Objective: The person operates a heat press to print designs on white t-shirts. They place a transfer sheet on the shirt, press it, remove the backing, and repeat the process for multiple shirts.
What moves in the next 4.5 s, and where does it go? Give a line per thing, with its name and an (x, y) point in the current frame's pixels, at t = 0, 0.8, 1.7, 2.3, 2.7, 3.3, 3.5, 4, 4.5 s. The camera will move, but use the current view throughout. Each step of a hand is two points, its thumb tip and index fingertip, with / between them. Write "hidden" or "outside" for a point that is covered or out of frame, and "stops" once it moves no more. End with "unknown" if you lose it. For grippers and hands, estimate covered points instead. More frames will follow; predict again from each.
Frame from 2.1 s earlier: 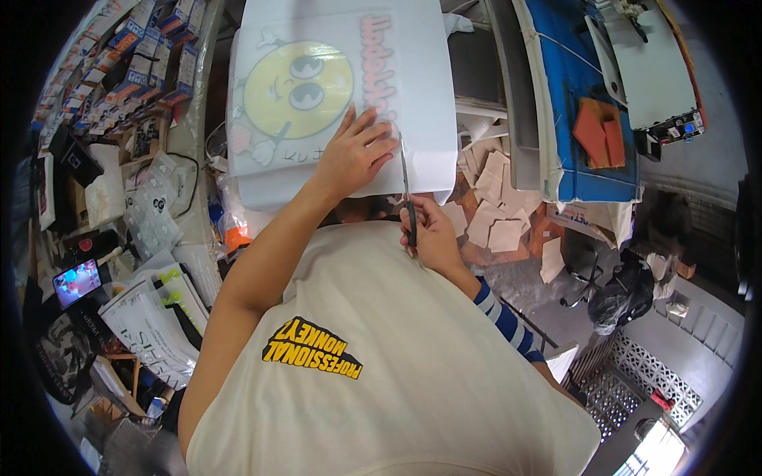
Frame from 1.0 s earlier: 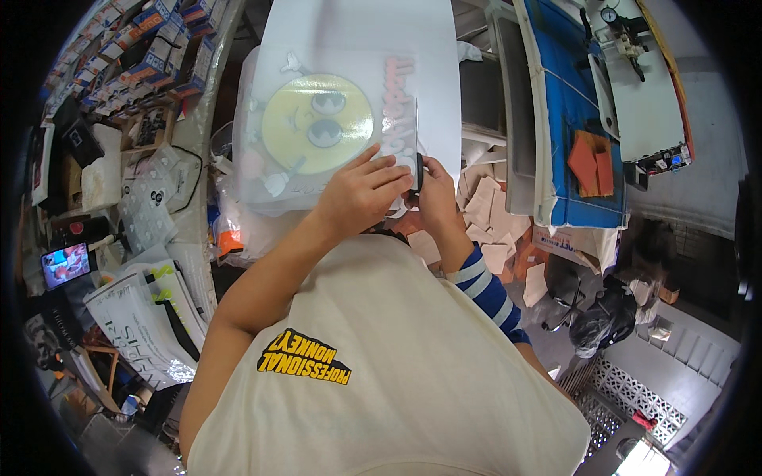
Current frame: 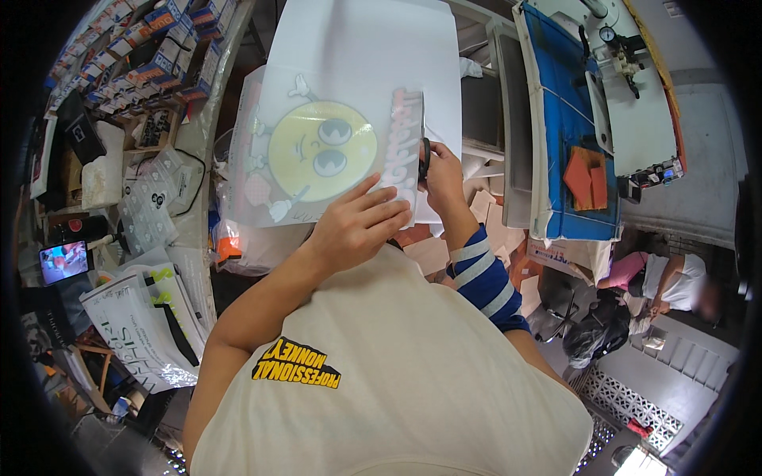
black-handled scissors: (425, 140) (410, 224) (404, 229) (414, 229) (407, 215) (404, 216) (404, 218) (407, 181) (414, 155)
Pickleball transfer sheet: (327, 152) (320, 78) (320, 88) (319, 89) (323, 94) (325, 96) (326, 94) (330, 113) (333, 131)
left hand: (390, 221)/(405, 214) (328, 130)/(318, 100) (379, 176)/(384, 170) (383, 173)/(386, 167) (384, 182)/(388, 175) (386, 182)/(392, 175) (387, 182)/(393, 175) (390, 196)/(397, 190) (395, 218)/(403, 210)
right hand: (418, 145)/(416, 145) (420, 237)/(411, 226) (403, 243)/(397, 233) (410, 245)/(406, 236) (403, 229)/(400, 219) (398, 231)/(398, 219) (399, 231)/(398, 219) (404, 189)/(398, 184) (407, 164)/(402, 158)

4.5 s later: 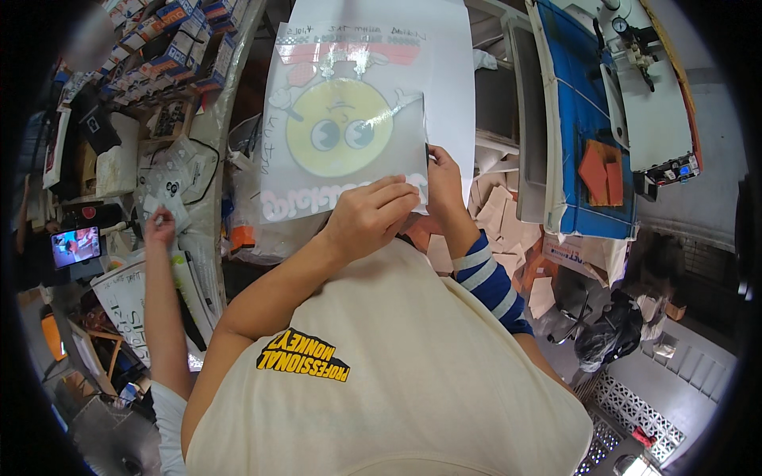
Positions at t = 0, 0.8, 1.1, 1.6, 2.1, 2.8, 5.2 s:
black-handled scissors: (426, 145) (428, 139) (428, 137) (433, 121) (436, 159) (431, 139) hidden
Pickleball transfer sheet: (342, 119) (317, 141) (330, 143) (340, 153) (342, 157) (338, 161) (325, 104)
left hand: (405, 208)/(413, 199) (420, 217)/(418, 214) (410, 220)/(415, 206) (391, 238)/(399, 232) (379, 241)/(388, 235) (377, 263)/(383, 257) (321, 205)/(310, 176)
right hand: (419, 154)/(414, 149) (437, 143)/(431, 142) (423, 143)/(419, 139) (428, 126)/(427, 133) (436, 167)/(430, 166) (424, 142)/(423, 147) (643, 59)/(643, 51)

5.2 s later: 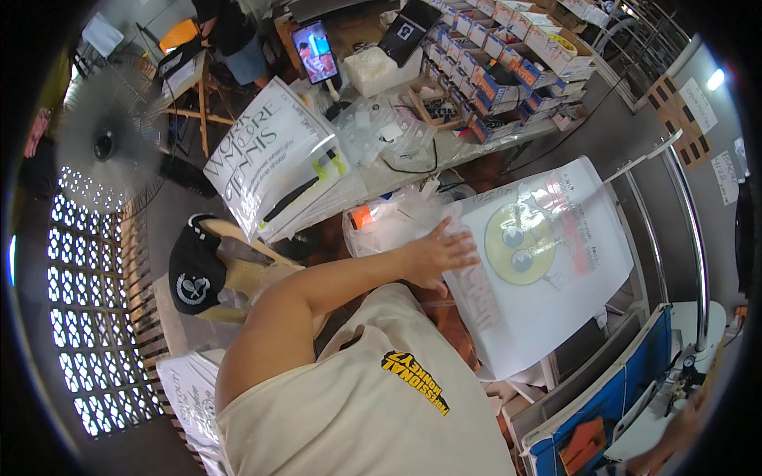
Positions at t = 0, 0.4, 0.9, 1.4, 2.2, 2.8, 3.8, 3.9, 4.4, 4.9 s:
Pickleball transfer sheet: (526, 240) (520, 242) (560, 243) (561, 255) (565, 254) (567, 251) (564, 251) (566, 250) (568, 250) (562, 251)
left hand: (451, 278)/(472, 258) (457, 261)/(473, 263) (615, 158)/(627, 150) (500, 256)/(517, 244) (498, 264)/(515, 252) (491, 244)/(507, 236) (488, 245)/(505, 236) (489, 243)/(506, 235) (491, 242)/(508, 234) (503, 190)/(505, 189)
right hand: (680, 386)/(685, 382) (544, 328)/(549, 318) (566, 296)/(576, 298) (576, 296)/(585, 302) (544, 326)/(558, 322) (525, 329)/(545, 325) (522, 332)/(541, 328) (523, 331)/(542, 327) (523, 329)/(543, 323) (562, 349)/(559, 350)

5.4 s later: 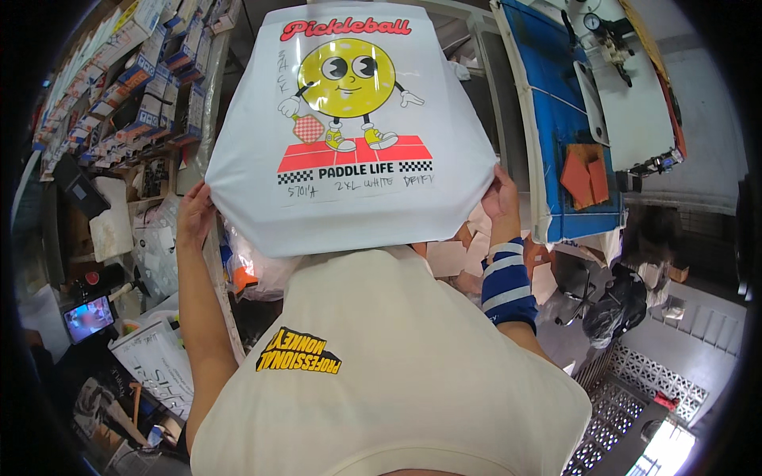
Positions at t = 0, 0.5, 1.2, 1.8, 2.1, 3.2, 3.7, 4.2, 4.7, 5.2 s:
left hand: (207, 186)/(214, 178) (206, 190)/(210, 178) (286, 185)/(281, 170) (263, 163)/(260, 153) (242, 167)/(254, 165) (227, 180)/(233, 173) (228, 84)/(265, 80) (176, 101)/(185, 95) (183, 86)/(212, 80) (255, 232)/(260, 235)
right hand: (495, 165)/(486, 158) (505, 174)/(507, 164) (430, 177)/(435, 163) (464, 161)/(470, 155) (469, 159)/(456, 159) (475, 163)/(465, 167) (479, 74)/(453, 74) (512, 89)/(498, 84) (494, 70)/(477, 69) (633, 189)/(634, 194)

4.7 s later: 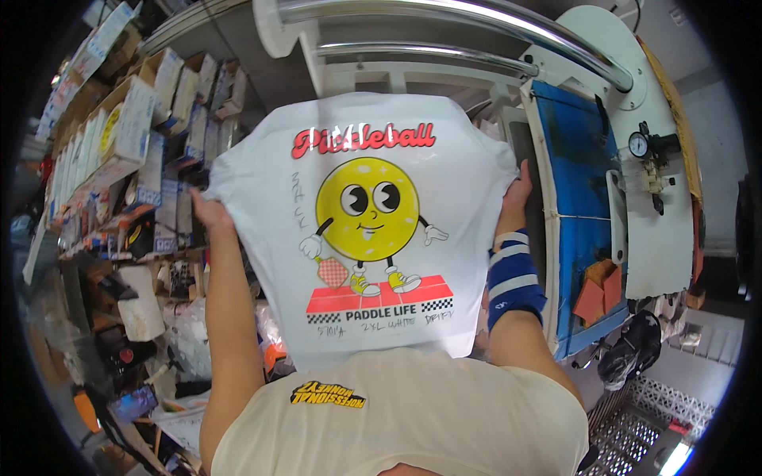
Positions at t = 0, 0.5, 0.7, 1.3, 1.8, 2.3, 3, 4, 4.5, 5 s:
heat press head with blue platen: (581, 217) (581, 217) (581, 214) (524, 235) (375, 294) (347, 327) stops
left hand: (193, 188)/(223, 176) (283, 322)/(288, 323) (313, 359)/(310, 353) (315, 361)/(317, 360) (323, 375)/(328, 376) (354, 391)/(357, 390) (383, 433)/(379, 431) (440, 468)/(450, 473) outside outside
right hand: (517, 160)/(499, 156) (643, 302)/(644, 300) (633, 274)/(642, 273) (566, 309)/(593, 292) (391, 370)/(482, 389) (363, 338)/(451, 356) unknown

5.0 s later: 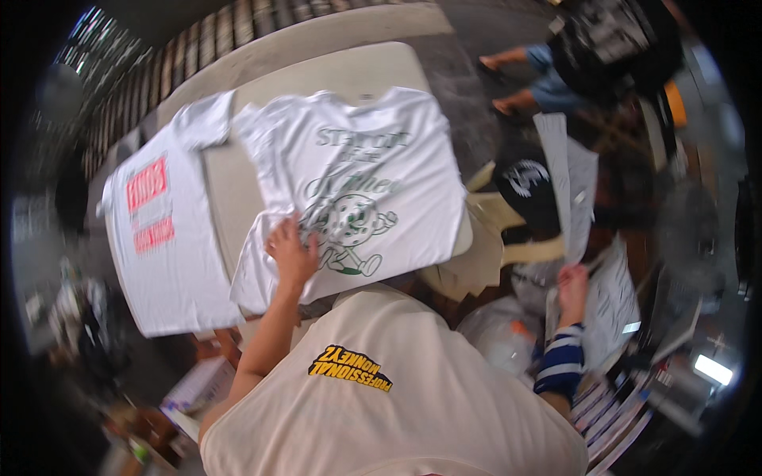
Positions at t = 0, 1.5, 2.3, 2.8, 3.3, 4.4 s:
white t-shirt with green Kitchen print: (355, 190) (475, 401) (369, 468) outside outside outside
left hand: (311, 233)/(290, 212) (477, 395)/(491, 394) (420, 470)/(429, 472) outside outside (401, 448)/(402, 445)
right hand: (567, 265)/(569, 262) (466, 439)/(477, 421) outside outside outside outside

